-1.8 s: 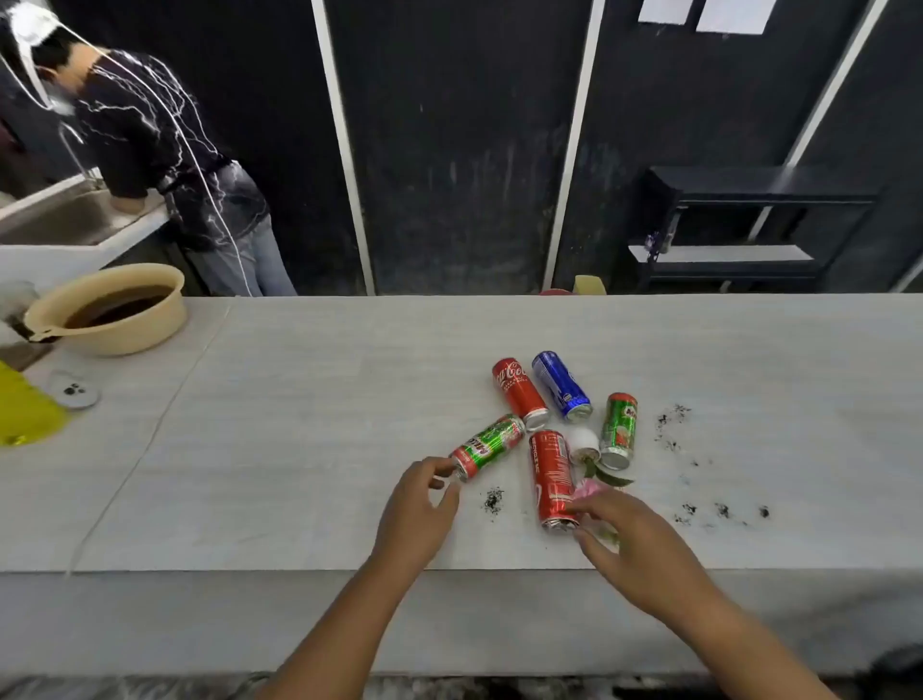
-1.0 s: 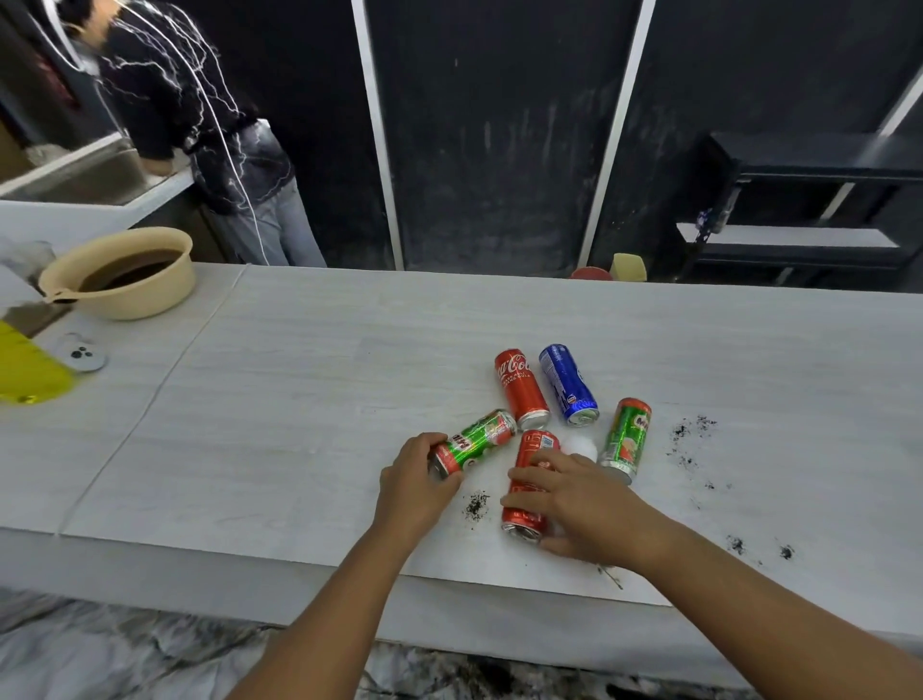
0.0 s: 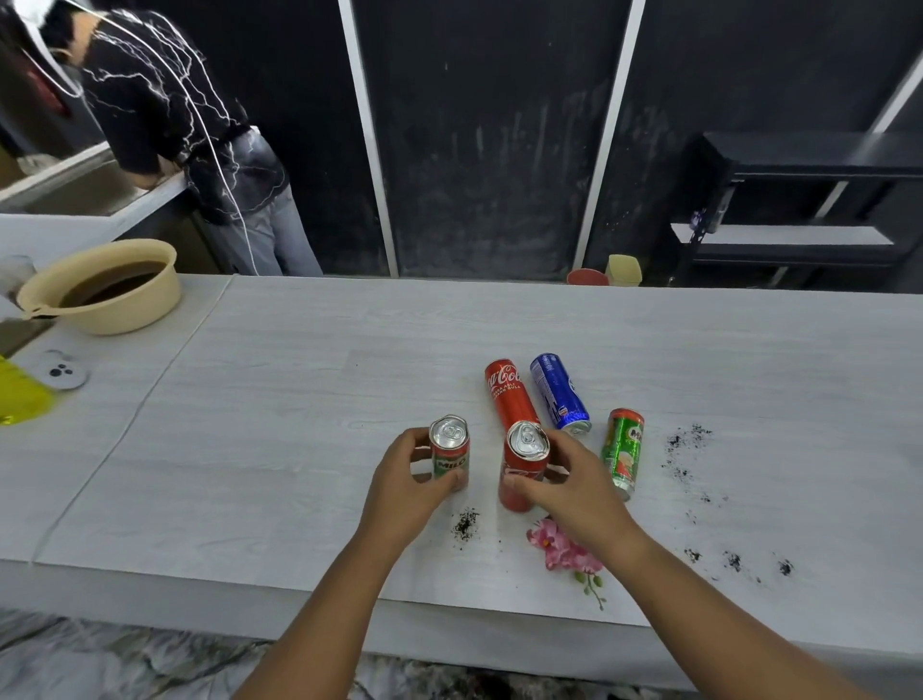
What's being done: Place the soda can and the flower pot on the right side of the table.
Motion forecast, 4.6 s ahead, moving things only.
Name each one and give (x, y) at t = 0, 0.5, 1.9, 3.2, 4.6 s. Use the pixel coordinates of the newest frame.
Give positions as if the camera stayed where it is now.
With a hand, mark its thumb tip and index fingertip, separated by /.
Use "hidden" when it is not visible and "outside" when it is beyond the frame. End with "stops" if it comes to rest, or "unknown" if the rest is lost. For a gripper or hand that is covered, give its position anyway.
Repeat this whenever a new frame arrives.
green Milo can: (450, 452) (643, 374) (819, 402) stops
red Coca-Cola can: (522, 466) (734, 399) (893, 401) stops
red Coca-Cola can: (509, 394) (509, 394) (509, 394) (507, 386) (851, 444)
green and orange can: (622, 452) (622, 452) (622, 452) (621, 420) outside
left hand: (465, 472)/(440, 433) (667, 401)/(645, 358) (659, 379)/(646, 352) (511, 406)/(487, 373) (851, 479)/(831, 428)
right hand: (505, 483)/(524, 430) (731, 403)/(753, 376) (748, 446)/(769, 426) (603, 433)/(644, 385) (895, 476)/outside

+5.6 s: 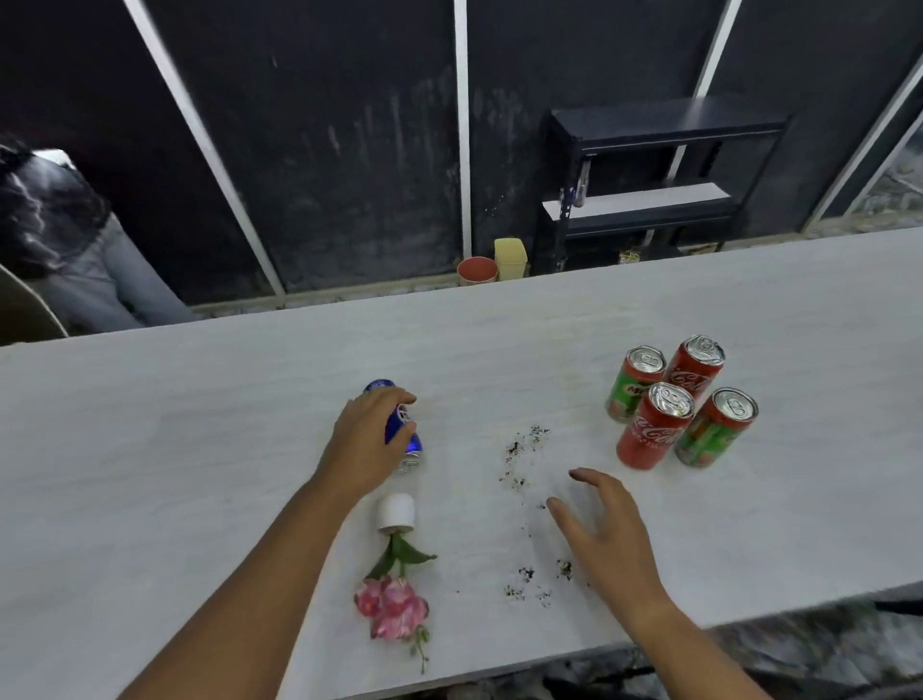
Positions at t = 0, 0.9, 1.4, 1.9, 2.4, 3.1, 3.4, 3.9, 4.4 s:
blue Pepsi can: (397, 423) (417, 429) (486, 432) (673, 469) (747, 483) stops
small white pot with pink flower: (395, 567) (395, 567) (395, 567) (395, 567) (395, 567) (395, 567) (395, 567) (380, 525) (493, 404)
left hand: (410, 425)/(411, 399) (419, 453)/(430, 405) (498, 443)/(486, 395) (514, 471)/(510, 430) (449, 457)/(439, 441) (303, 489)/(311, 470) (303, 489)/(310, 467) stops
right hand: (552, 503)/(571, 472) (530, 487)/(555, 459) (507, 477)/(540, 420) (647, 491)/(684, 465) (712, 497)/(762, 475) (545, 528)/(554, 507) (395, 526)/(382, 501) (391, 504)/(385, 490) (508, 418)/(502, 412)

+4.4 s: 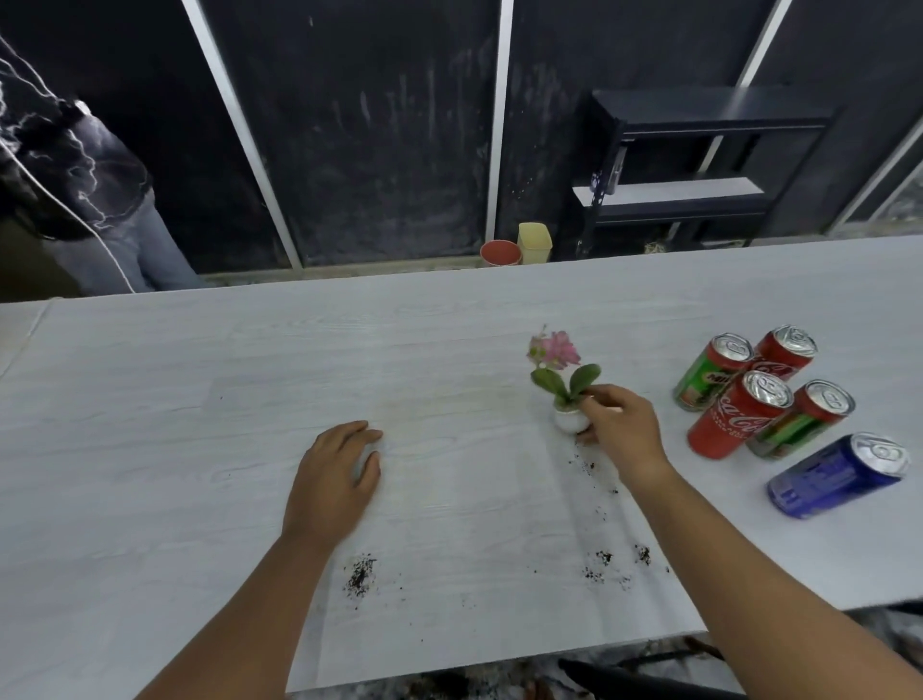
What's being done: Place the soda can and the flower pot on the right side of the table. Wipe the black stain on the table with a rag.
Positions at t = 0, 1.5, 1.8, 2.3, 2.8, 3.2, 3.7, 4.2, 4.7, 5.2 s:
small white pot with pink flower: (564, 385) (618, 347) stops
brown rag: hidden hidden hidden outside outside outside outside (622, 560) (522, 405) (499, 404)
left hand: (370, 456)/(377, 435) (381, 460)/(386, 443) (552, 513)/(562, 492) outside outside outside outside (614, 554)/(614, 539) (508, 397)/(503, 388) (407, 420)/(404, 404)
right hand: (581, 401)/(576, 394) (677, 491)/(670, 470) (724, 565)/(744, 538) outside outside outside outside (703, 580)/(691, 574) (558, 386)/(558, 393) (512, 416)/(494, 392)

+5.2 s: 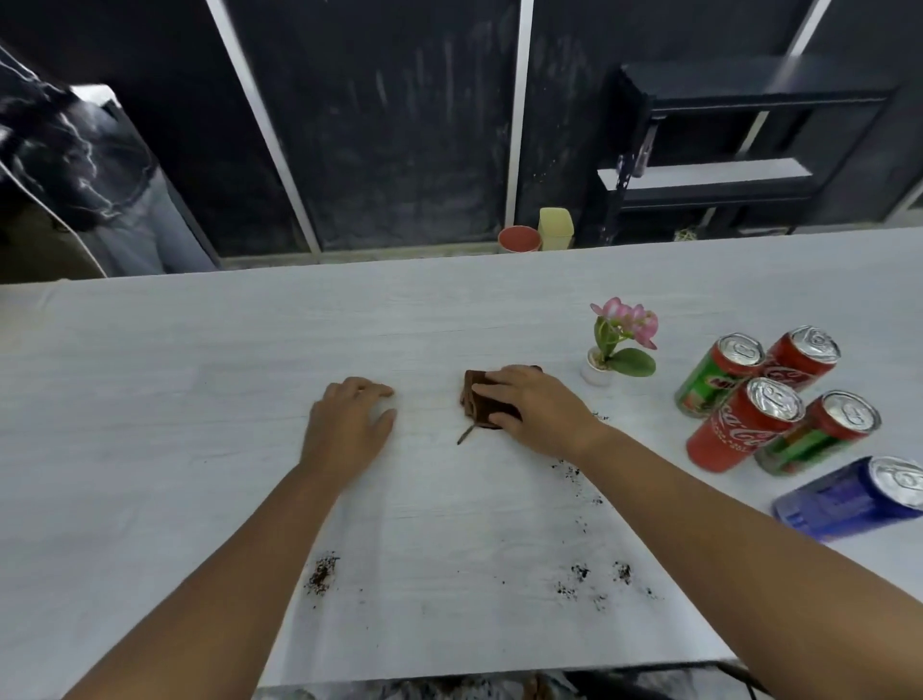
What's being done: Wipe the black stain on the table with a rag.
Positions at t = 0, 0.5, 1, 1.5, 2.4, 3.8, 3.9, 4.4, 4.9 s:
brown rag: (493, 398) (503, 433) (621, 433) (513, 464) (571, 484) (508, 587) (506, 592) (525, 585) (566, 500)
left hand: (388, 413)/(386, 396) (340, 423)/(332, 401) (341, 424)/(332, 400) (341, 423)/(331, 400) (321, 451)/(322, 425) (261, 530)/(263, 499) stops
right hand: (496, 414)/(479, 387) (494, 423)/(488, 408) (620, 418)/(617, 402) (505, 464)/(498, 446) (568, 470)/(557, 446) (501, 582)/(498, 556) (512, 575)/(504, 549) (518, 580)/(517, 553) (561, 487)/(550, 464)

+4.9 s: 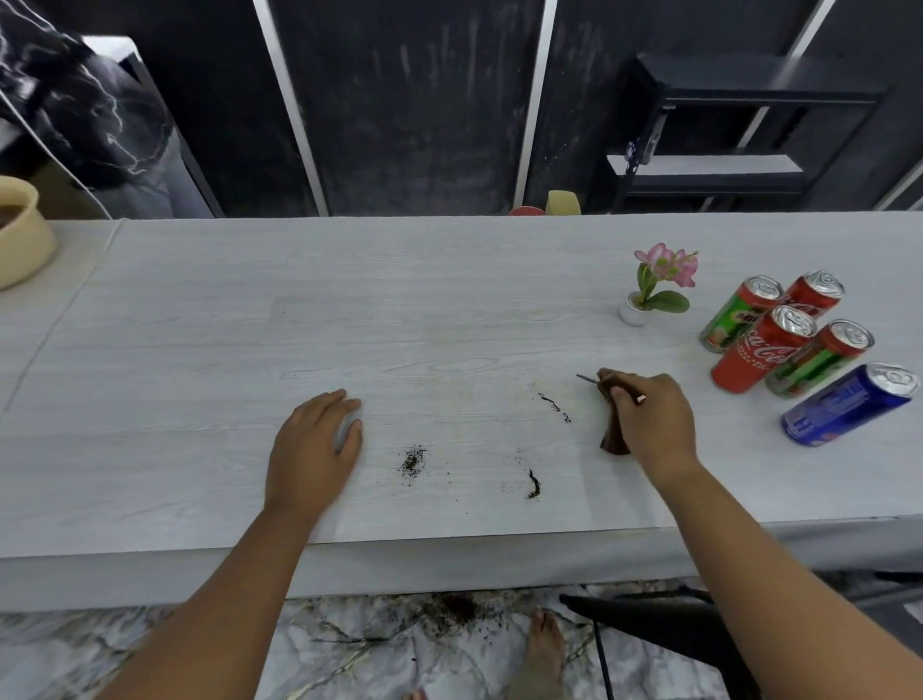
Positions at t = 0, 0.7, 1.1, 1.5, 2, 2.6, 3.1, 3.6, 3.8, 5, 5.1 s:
brown rag: (616, 408) (561, 372) (462, 426) (426, 372) (452, 383) (446, 382) (380, 420) (334, 405) (360, 429) (499, 430) (483, 374)
left hand: (352, 424)/(352, 405) (353, 424)/(353, 404) (348, 427)/(350, 405) (328, 447)/(327, 422) (393, 403)/(391, 380) (431, 385)/(426, 364) (377, 430)/(361, 427) (333, 416)/(316, 413) (366, 443)/(354, 443) (488, 418)/(489, 405) (469, 375)/(470, 363)
right hand: (615, 394)/(604, 378) (562, 359)/(553, 347) (463, 421)/(448, 408) (447, 375)/(429, 366) (592, 411)/(582, 395) (581, 411)/(581, 395) stops

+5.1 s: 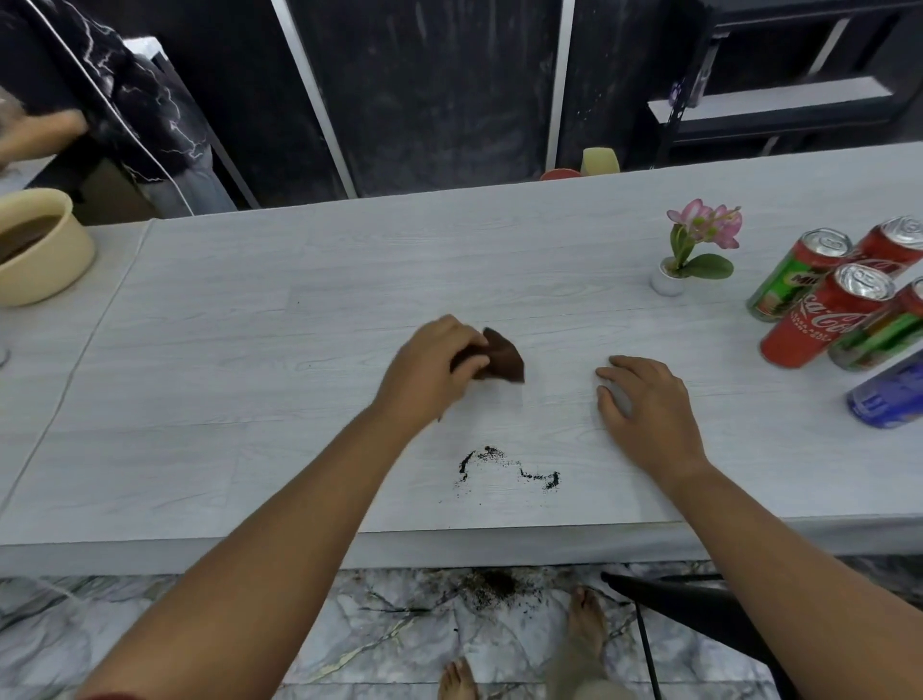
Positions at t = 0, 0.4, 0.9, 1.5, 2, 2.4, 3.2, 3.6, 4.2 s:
brown rag: (493, 358) (457, 398) (367, 445) (462, 435) (494, 422) (456, 439) (582, 450) (510, 479) (473, 484)
left hand: (479, 360)/(480, 347) (449, 408)/(447, 394) (365, 451)/(356, 454) (454, 442)/(442, 441) (490, 430)/(480, 408) (371, 434)/(369, 411) stops
right hand: (608, 394)/(605, 376) (608, 394)/(605, 376) (608, 394)/(606, 375) (610, 395)/(606, 376) (608, 395)/(604, 376) (464, 437)/(444, 410) (582, 451)/(587, 423) (506, 469)/(504, 448) (493, 495)/(472, 472)

